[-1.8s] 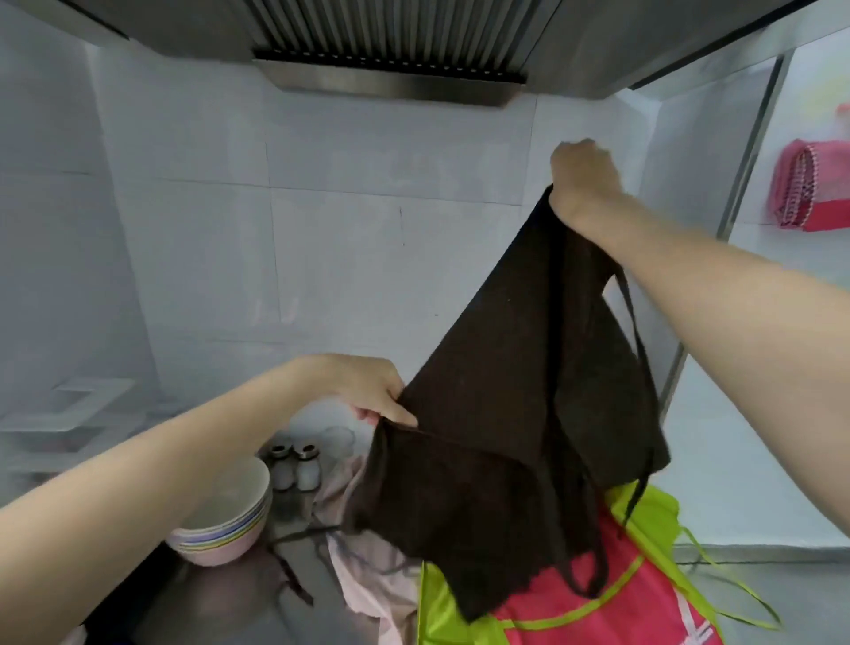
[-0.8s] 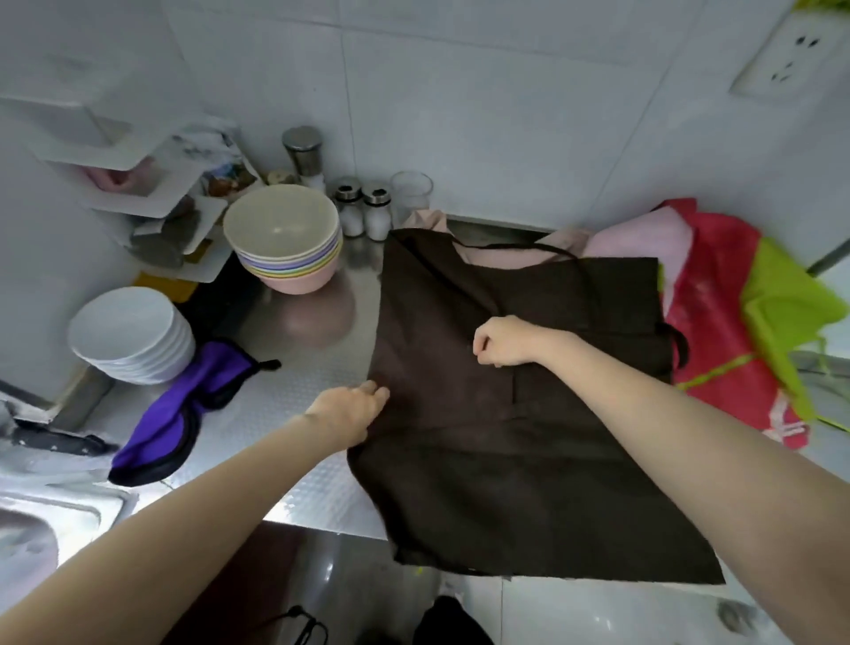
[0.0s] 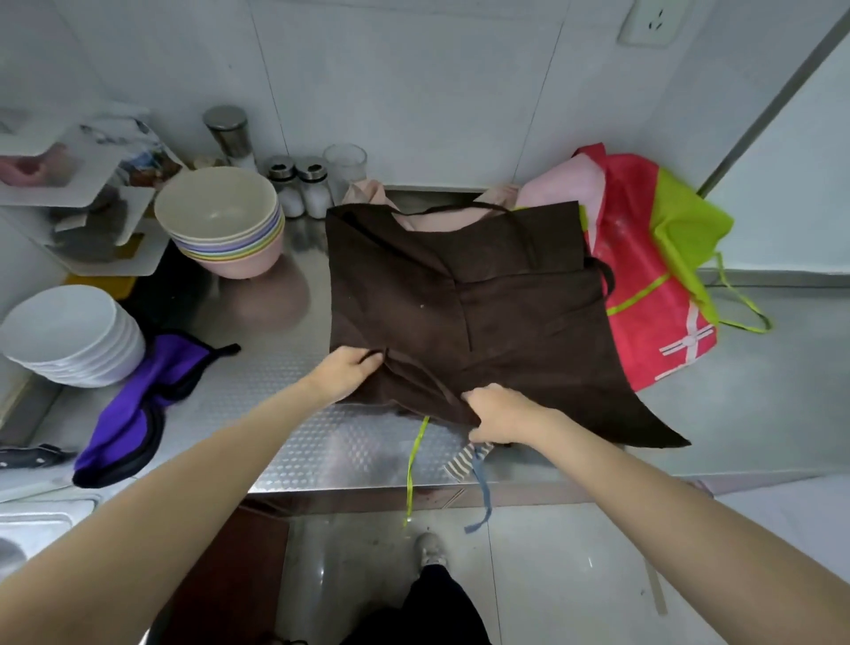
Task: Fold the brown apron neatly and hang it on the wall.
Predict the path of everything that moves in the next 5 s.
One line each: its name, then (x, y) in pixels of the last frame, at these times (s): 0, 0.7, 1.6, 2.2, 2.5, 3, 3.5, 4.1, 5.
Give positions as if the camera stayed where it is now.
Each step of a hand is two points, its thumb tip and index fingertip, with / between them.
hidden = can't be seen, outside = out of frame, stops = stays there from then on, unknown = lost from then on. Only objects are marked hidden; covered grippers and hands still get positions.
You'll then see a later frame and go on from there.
brown apron: (478, 317) (473, 297) (470, 294) (458, 296) (461, 298) (468, 300) (470, 297) (468, 297) (468, 333)
left hand: (382, 353)/(385, 364) (371, 350)/(379, 323) (377, 346)/(383, 327) (284, 337)/(264, 317) (317, 395)/(311, 405) (337, 375)/(313, 361) (332, 354)/(328, 368) (352, 372)/(324, 365) (312, 398)/(320, 405)
right hand: (471, 438)/(467, 411) (453, 320)/(440, 301) (451, 333)/(450, 330) (363, 276)/(353, 272) (400, 365)/(400, 345) (432, 314)/(438, 317) (438, 292)/(440, 295) (440, 308)/(442, 307) (385, 445)/(365, 398)

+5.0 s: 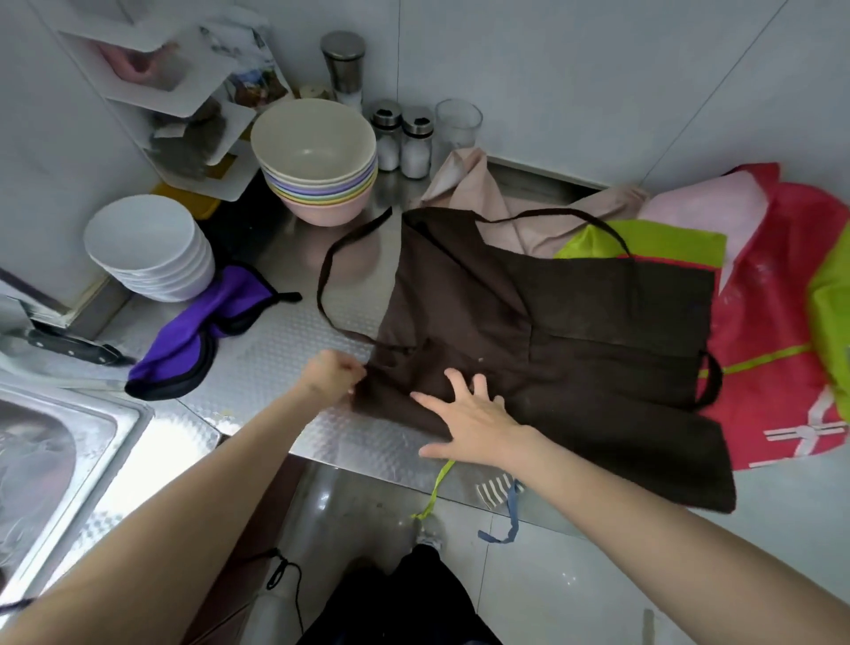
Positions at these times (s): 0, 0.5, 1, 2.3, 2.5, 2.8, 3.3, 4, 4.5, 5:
brown apron: (545, 352) (522, 367) (526, 363) (515, 353) (522, 356) (522, 363) (511, 368) (519, 383) stops
left hand: (360, 373)/(366, 382) (347, 387)/(337, 408) (375, 372)/(362, 346) (354, 391)/(338, 379) (340, 390)/(328, 366) (398, 394)/(444, 359) (411, 370)/(425, 337) (429, 261)/(438, 258) (378, 336)/(381, 315) (369, 335)/(362, 330)
right hand: (421, 447)/(413, 388) (396, 410)/(393, 363) (478, 375)/(482, 342) (480, 351)/(481, 331) (456, 387)/(468, 358) (452, 414)/(453, 361) (510, 356)/(510, 343) (612, 350)/(582, 309) (579, 384)/(548, 366) (479, 317)/(495, 273)

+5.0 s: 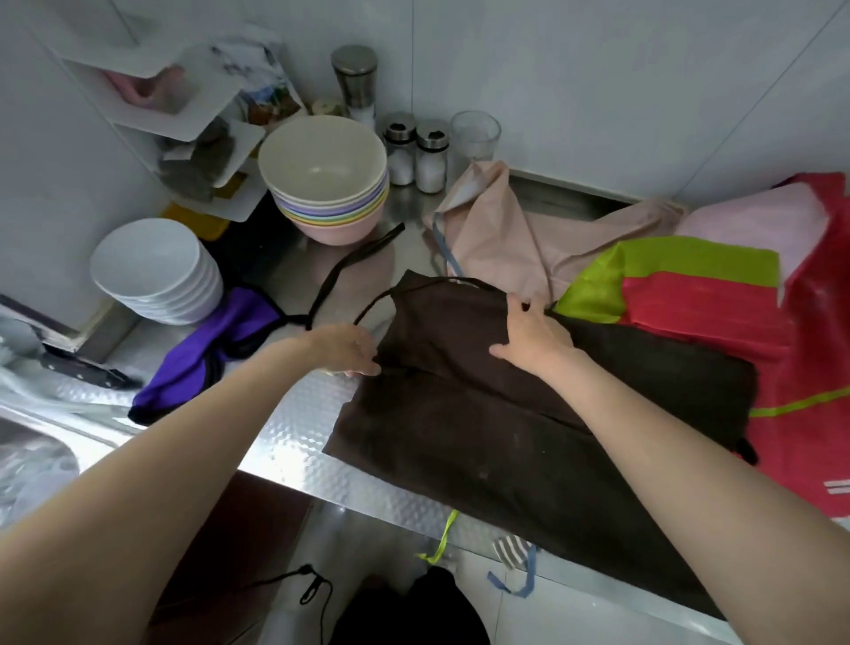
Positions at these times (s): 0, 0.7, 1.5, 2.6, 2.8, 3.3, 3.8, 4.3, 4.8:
left hand: (375, 364)/(369, 357) (328, 388)/(346, 345) (343, 425)/(341, 411) (350, 417)/(340, 436) (352, 409)/(343, 416) (341, 420)/(333, 399) (459, 476)/(514, 419) (487, 433)/(508, 393) (583, 441)/(638, 442)
right hand: (494, 345)/(512, 297) (386, 403)/(363, 375) (369, 386)/(375, 380) (376, 387)/(379, 390) (359, 395)/(364, 376) (372, 435)/(372, 387) (597, 443)/(597, 416) (658, 443)/(650, 428) (754, 473)/(723, 466)

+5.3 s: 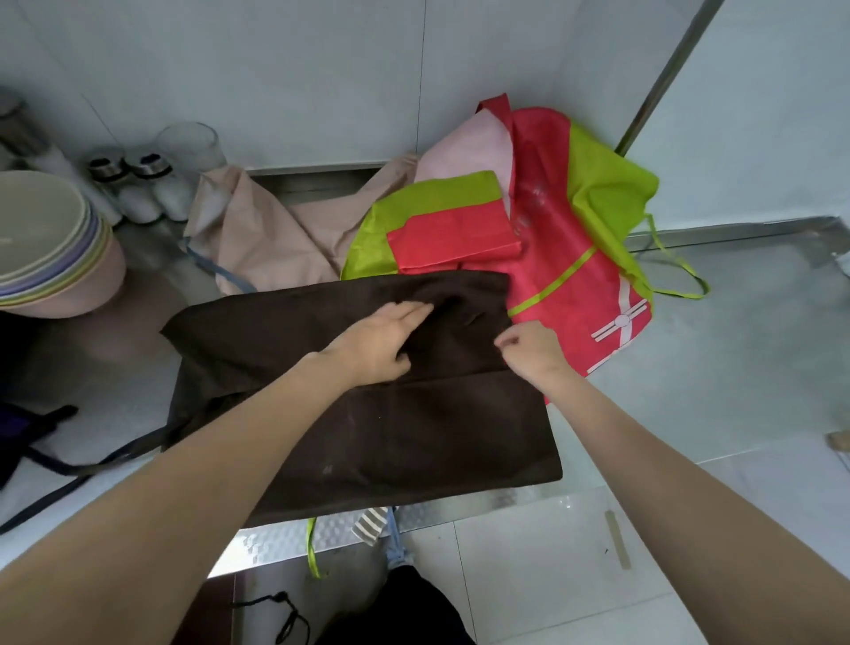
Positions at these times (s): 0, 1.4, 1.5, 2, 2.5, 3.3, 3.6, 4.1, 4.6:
brown apron: (365, 392) (350, 394) (351, 391) (354, 394) (358, 399) (365, 444) (348, 450) (352, 465) (350, 460)
left hand: (405, 352)/(430, 296) (397, 376)/(395, 338) (389, 362)/(393, 340) (402, 385)/(438, 356) (340, 439)/(365, 402) (163, 522)/(161, 512) (114, 508)/(119, 486) (112, 496)/(136, 542) (162, 491)/(149, 472)
right hand: (510, 343)/(494, 346) (487, 433)/(462, 378) (488, 438)/(461, 380) (452, 342)/(446, 334) (378, 304)/(377, 282) (421, 469)/(403, 445) (296, 505)/(297, 445) (150, 532)/(181, 485) (161, 542)/(187, 533)

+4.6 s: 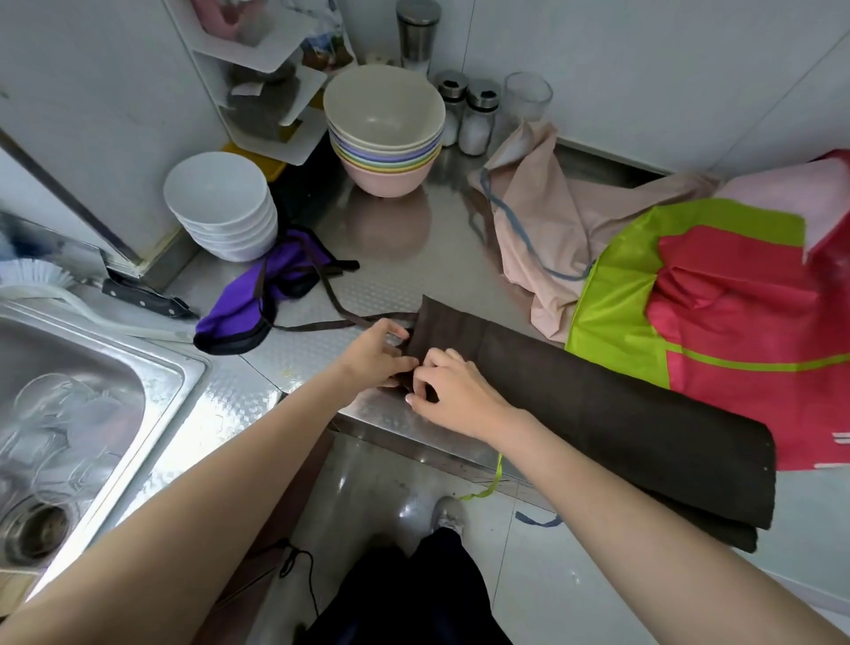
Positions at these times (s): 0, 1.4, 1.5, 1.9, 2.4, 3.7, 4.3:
brown apron: (584, 416) (560, 398) (562, 399) (564, 395) (572, 394) (582, 359) (599, 311)
left hand: (419, 359)/(409, 339) (405, 361)/(394, 360) (404, 353)/(395, 354) (399, 352)/(401, 346) (387, 348)/(374, 348) (478, 192)/(484, 192) (569, 247)/(562, 249)
right hand: (408, 395)/(423, 399) (413, 340)/(408, 335) (413, 332)/(408, 326) (411, 328)/(411, 329) (418, 375)/(394, 343) (557, 197)/(553, 188) (660, 152)/(658, 159)

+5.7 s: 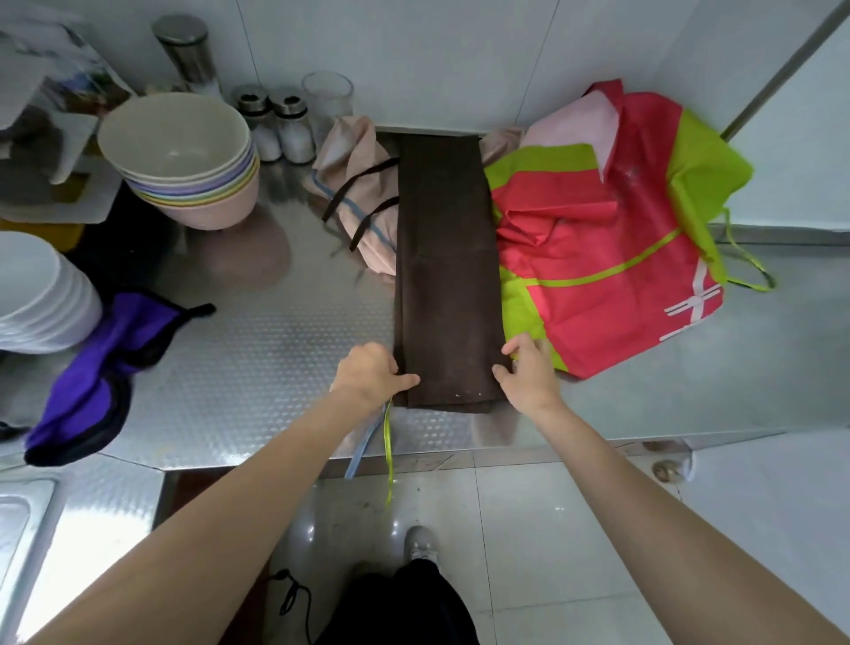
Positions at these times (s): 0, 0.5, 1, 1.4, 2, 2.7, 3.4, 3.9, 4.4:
left hand: (416, 375)/(395, 373) (412, 371)/(406, 370) (413, 384)/(413, 363) (415, 393)/(435, 363) (422, 386)/(414, 376) (409, 416)/(409, 399) (414, 386)/(424, 374) (414, 402)/(432, 367) (403, 409)/(422, 368)
right hand: (496, 367)/(499, 355) (484, 421)/(492, 403) (506, 399)/(498, 392) (506, 384)/(497, 397) (519, 417)/(502, 395) (503, 380)/(503, 394) (502, 389)/(483, 384) (492, 393)/(475, 383) (478, 396)/(481, 394)

